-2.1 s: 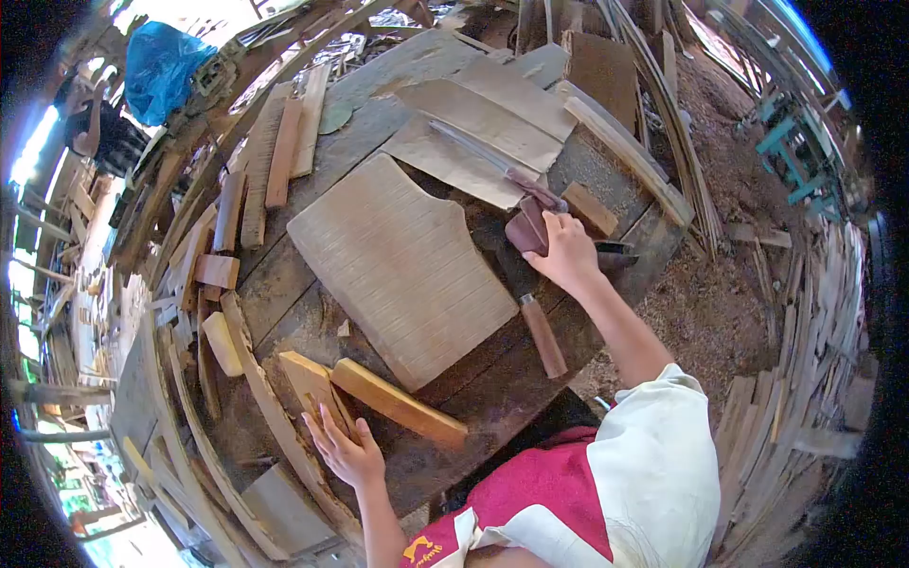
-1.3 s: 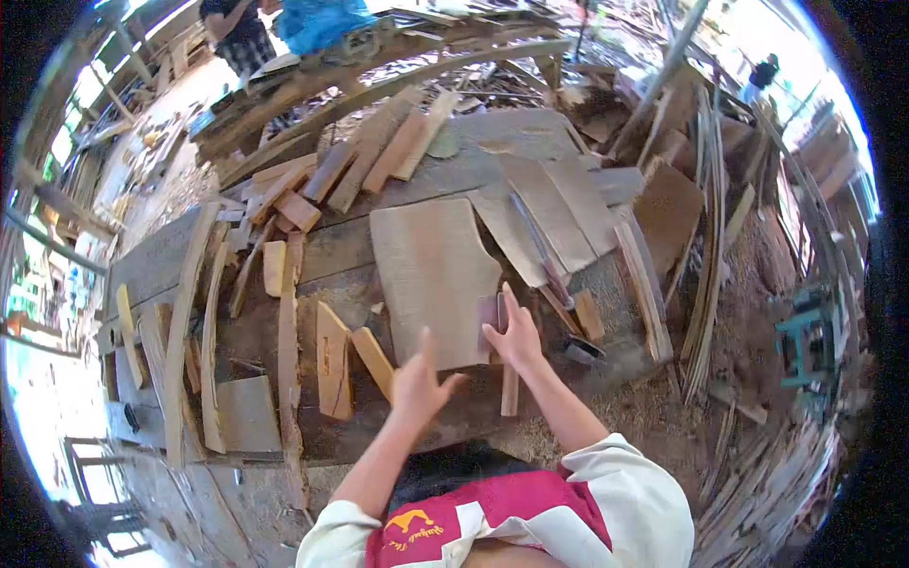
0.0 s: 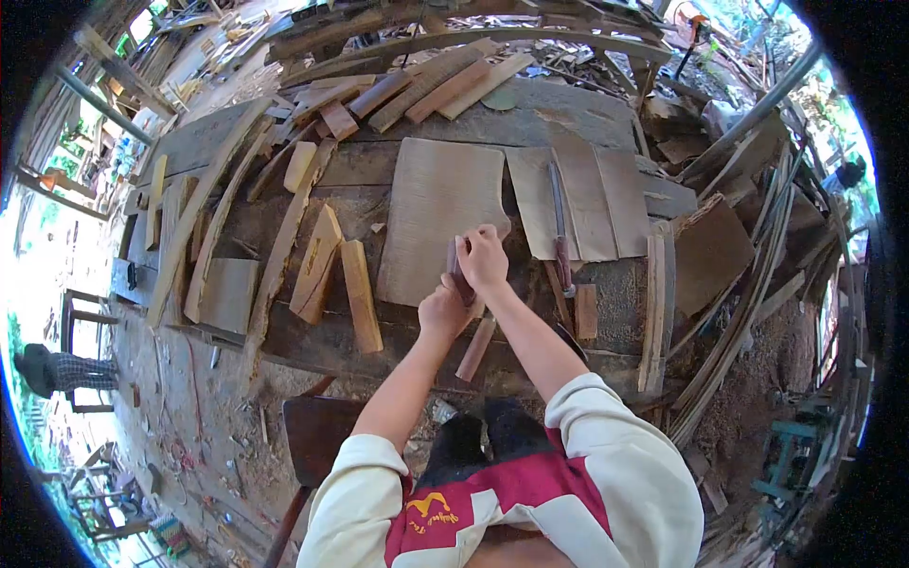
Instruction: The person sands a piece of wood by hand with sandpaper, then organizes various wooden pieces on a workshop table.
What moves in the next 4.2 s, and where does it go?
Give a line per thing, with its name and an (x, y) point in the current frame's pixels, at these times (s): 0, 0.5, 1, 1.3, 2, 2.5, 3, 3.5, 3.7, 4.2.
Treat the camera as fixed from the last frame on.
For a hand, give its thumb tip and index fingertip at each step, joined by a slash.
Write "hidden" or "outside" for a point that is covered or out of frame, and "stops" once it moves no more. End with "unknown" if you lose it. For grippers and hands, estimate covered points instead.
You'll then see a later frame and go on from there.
sanding block wrapped in maroon sandpaper: (460, 270) (468, 251) (472, 151) (440, 273) (451, 157) (416, 280) (425, 204) (425, 162) (410, 226) (389, 269)
left hand: (482, 300)/(444, 284) (488, 282)/(457, 268) (489, 173)/(460, 163) (463, 306)/(432, 291) (456, 179)/(433, 166) (435, 310)/(403, 293) (440, 227)/(409, 213) (436, 180)/(408, 170) (423, 247)/(394, 235) (405, 300)/(377, 285)
right hand: (458, 237)/(466, 236) (470, 214)/(477, 219) (469, 122)/(478, 129) (436, 239)/(443, 240) (449, 125)/(459, 130) (410, 242)/(419, 246) (419, 169)/(427, 175) (423, 128)/(433, 134) (407, 187)/(418, 193) (392, 234)/(400, 237)

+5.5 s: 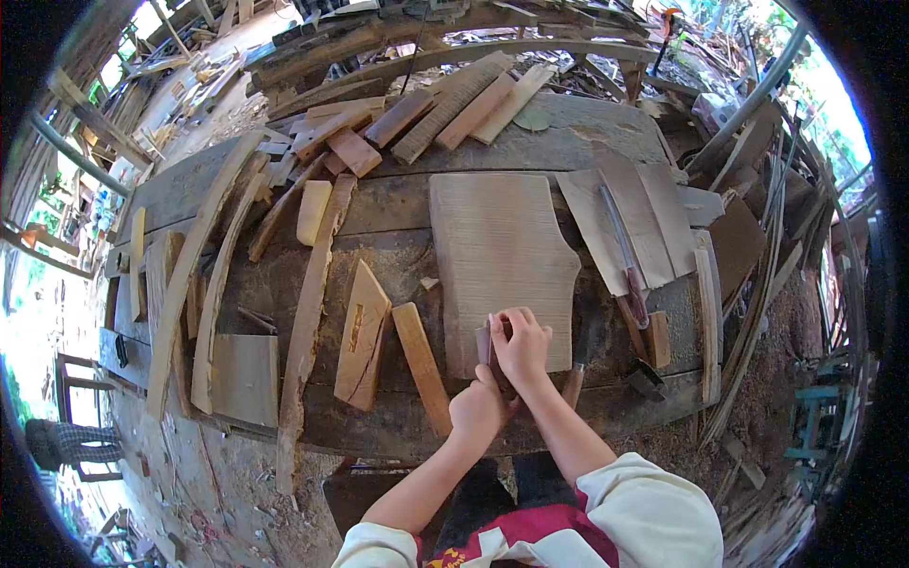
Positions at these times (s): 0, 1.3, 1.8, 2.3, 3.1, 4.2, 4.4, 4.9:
sanding block wrapped in maroon sandpaper: (493, 358) (516, 348) (517, 259) (511, 193) (547, 301) (563, 366) (568, 358) (530, 205)
left hand: (520, 398)/(481, 381) (535, 389)/(500, 371) (542, 295)/(501, 276) (535, 218)/(498, 208) (566, 337)/(534, 322) (573, 401)/(548, 390) (575, 394)/(554, 382) (557, 228)/(518, 220)
right hand: (494, 318)/(501, 320) (517, 309)/(524, 310) (507, 220)/(512, 224) (503, 157)/(508, 164) (541, 260)/(547, 262) (565, 331)/(570, 331) (568, 322)/(572, 322) (516, 169)/(520, 174)

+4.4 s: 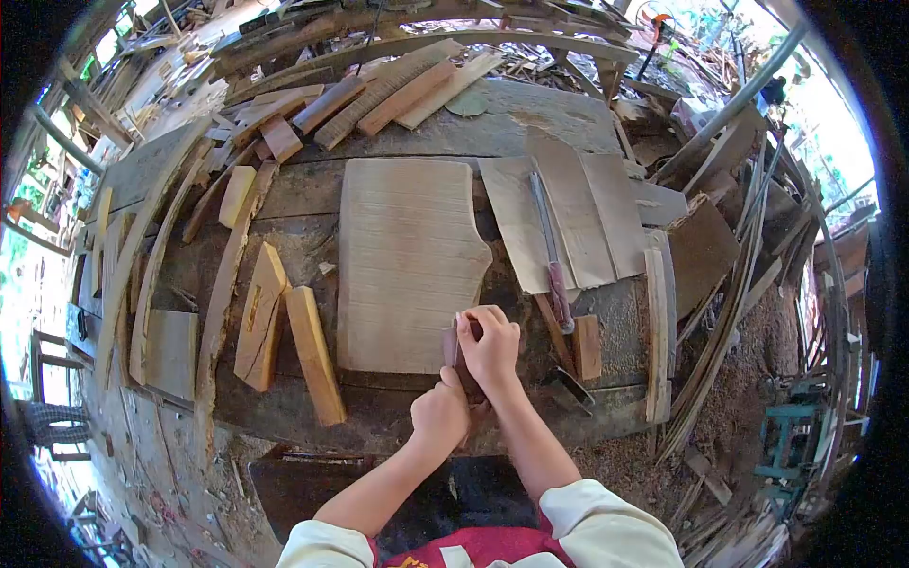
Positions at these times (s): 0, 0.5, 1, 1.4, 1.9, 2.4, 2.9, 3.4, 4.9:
sanding block wrapped in maroon sandpaper: (462, 358) (436, 190) (444, 307) (436, 377) (401, 175) (407, 334) (395, 304) (377, 167) (343, 202)
left hand: (473, 399)/(447, 383) (464, 215)/(421, 205) (476, 341)/(431, 329) (471, 410)/(425, 401) (427, 201)/(389, 193) (437, 373)/(396, 359) (428, 338)/(384, 328) (399, 193)/(362, 183) (365, 223)/(326, 222)
right hand: (461, 318)/(467, 318) (424, 152)/(431, 158) (432, 264)/(439, 264) (422, 335)/(428, 332) (390, 139)/(397, 144) (398, 289)/(401, 289) (379, 260)/(386, 261) (369, 132)/(379, 138) (327, 167)/(336, 171)

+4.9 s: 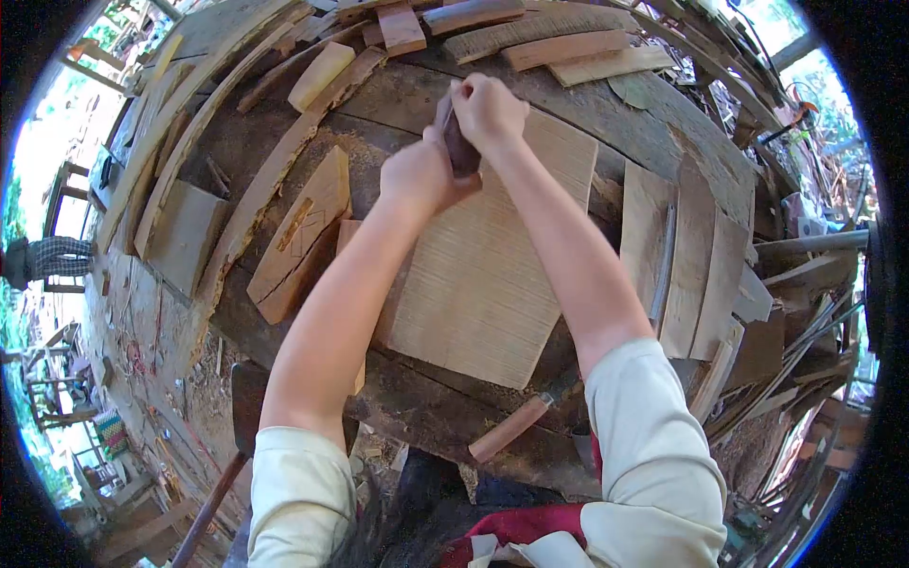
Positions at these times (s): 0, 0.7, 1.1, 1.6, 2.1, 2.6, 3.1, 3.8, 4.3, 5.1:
sanding block wrapped in maroon sandpaper: (459, 136) (440, 343) (462, 136) (456, 264) (458, 361) (459, 120) (467, 304) (481, 218) (491, 180) (521, 245)
left hand: (479, 177)/(428, 152) (467, 389)/(417, 362) (482, 173)/(429, 149) (470, 317)/(427, 279) (479, 412)/(434, 381) (490, 160)/(435, 141) (489, 354)/(440, 321) (504, 272)/(453, 236) (515, 224)/(461, 197) (534, 298)/(489, 256)
right hand: (455, 85)/(463, 94) (434, 290)/(442, 287) (439, 86)/(453, 93) (455, 208)/(460, 208) (459, 309)/(465, 309) (444, 74)/(458, 85) (462, 249)/(472, 251) (469, 158)/(478, 164) (475, 125)/(485, 131) (519, 190)/(525, 190)

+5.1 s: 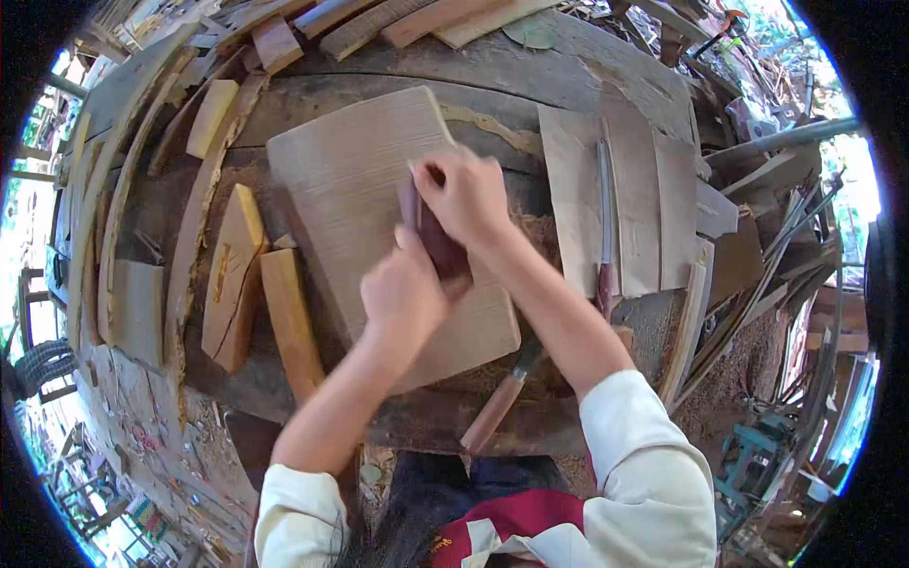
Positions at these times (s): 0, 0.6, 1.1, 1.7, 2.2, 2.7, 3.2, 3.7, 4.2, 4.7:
sanding block wrapped in maroon sandpaper: (436, 229) (428, 177) (481, 363) (425, 361) (444, 361) (453, 139) (434, 355) (417, 271) (407, 160) (393, 396)
left hand: (465, 278)/(406, 249) (447, 222)/(397, 202) (494, 406)/(450, 385) (448, 411)/(402, 399) (458, 398)/(418, 385) (466, 186)/(423, 158) (458, 393)/(408, 375) (434, 320)/(390, 297) (382, 183)/(376, 178) (423, 434)/(373, 411)
right hand: (419, 173)/(426, 170) (412, 119)/(422, 120) (486, 312)/(490, 307) (483, 359)/(495, 327) (453, 313)/(461, 296) (453, 82)/(467, 96) (414, 308)/(437, 303) (401, 221)/(430, 213) (400, 101)/(421, 105) (377, 355)/(396, 338)

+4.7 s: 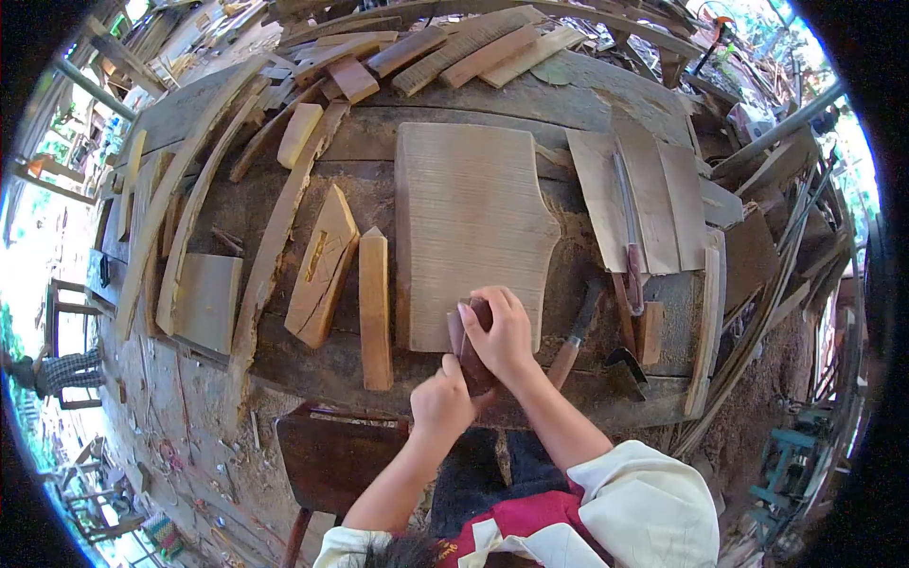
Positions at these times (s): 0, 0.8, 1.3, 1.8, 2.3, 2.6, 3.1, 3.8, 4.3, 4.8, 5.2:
sanding block wrapped in maroon sandpaper: (474, 351) (461, 197) (438, 361) (442, 127) (422, 281) (419, 344) (418, 138) (448, 351) (459, 196) (478, 204) (495, 349)
left hand: (497, 392)/(453, 371) (439, 211)/(435, 213) (462, 404)/(419, 385) (432, 143)/(417, 138) (448, 322)/(403, 308) (445, 390)/(402, 375) (432, 163)/(396, 149) (472, 395)/(429, 374) (488, 231)/(444, 217) (476, 233)/(450, 220) (510, 398)/(475, 373)
right hand: (465, 308)/(479, 296) (457, 152)/(472, 155) (435, 316)/(447, 309) (442, 91)/(451, 95) (415, 239)/(427, 237) (410, 307)/(423, 300) (413, 100)/(425, 104) (447, 306)/(458, 301) (451, 155)/(460, 156) (474, 160)/(483, 161) (501, 307)/(511, 302)

